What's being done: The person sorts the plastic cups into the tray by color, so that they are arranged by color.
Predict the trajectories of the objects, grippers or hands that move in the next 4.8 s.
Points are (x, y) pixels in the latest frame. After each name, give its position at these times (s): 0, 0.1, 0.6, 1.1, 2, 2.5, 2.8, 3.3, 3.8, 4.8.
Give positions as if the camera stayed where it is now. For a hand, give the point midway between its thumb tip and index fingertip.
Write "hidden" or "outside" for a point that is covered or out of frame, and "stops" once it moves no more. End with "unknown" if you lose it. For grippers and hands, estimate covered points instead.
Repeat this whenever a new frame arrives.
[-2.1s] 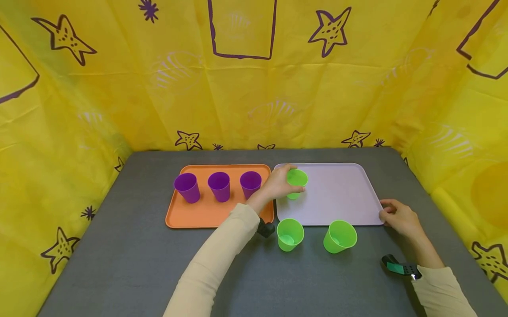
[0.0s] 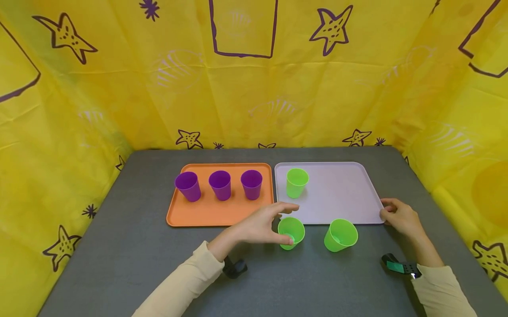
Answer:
green plastic cup: (291, 232) (291, 232) (291, 233) (293, 229) (320, 194) (333, 186) stops
left hand: (294, 226) (294, 229) (293, 233) (296, 230) (324, 192) (337, 182) (338, 181) (337, 178) (335, 176) (348, 171)

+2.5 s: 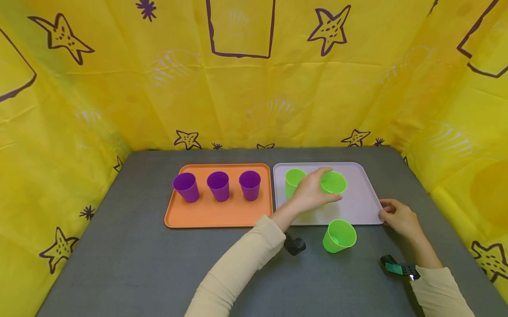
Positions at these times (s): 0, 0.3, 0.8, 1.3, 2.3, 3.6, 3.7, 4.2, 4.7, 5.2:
green plastic cup: (340, 236) (340, 236) (340, 236) (340, 236) (340, 236) (340, 236) (340, 236) (340, 235) (349, 231) (364, 213)
left hand: (335, 182) (337, 181) (336, 178) (334, 177) (346, 172) (344, 233) (343, 234) (343, 236) (353, 231) (368, 212)

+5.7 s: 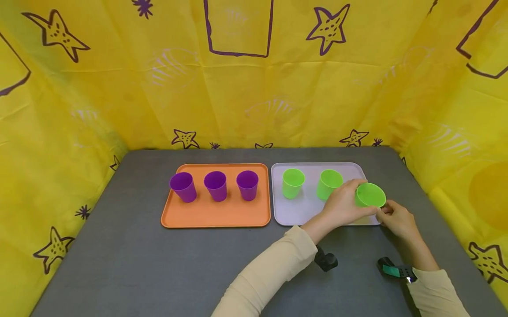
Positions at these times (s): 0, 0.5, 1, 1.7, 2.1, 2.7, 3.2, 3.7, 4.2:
green plastic cup: (367, 198) (369, 194) (368, 191) (366, 186) stops
left hand: (373, 196) (374, 191) (371, 187) (368, 181) (367, 180) (367, 181) (364, 187) (360, 204) (351, 220)

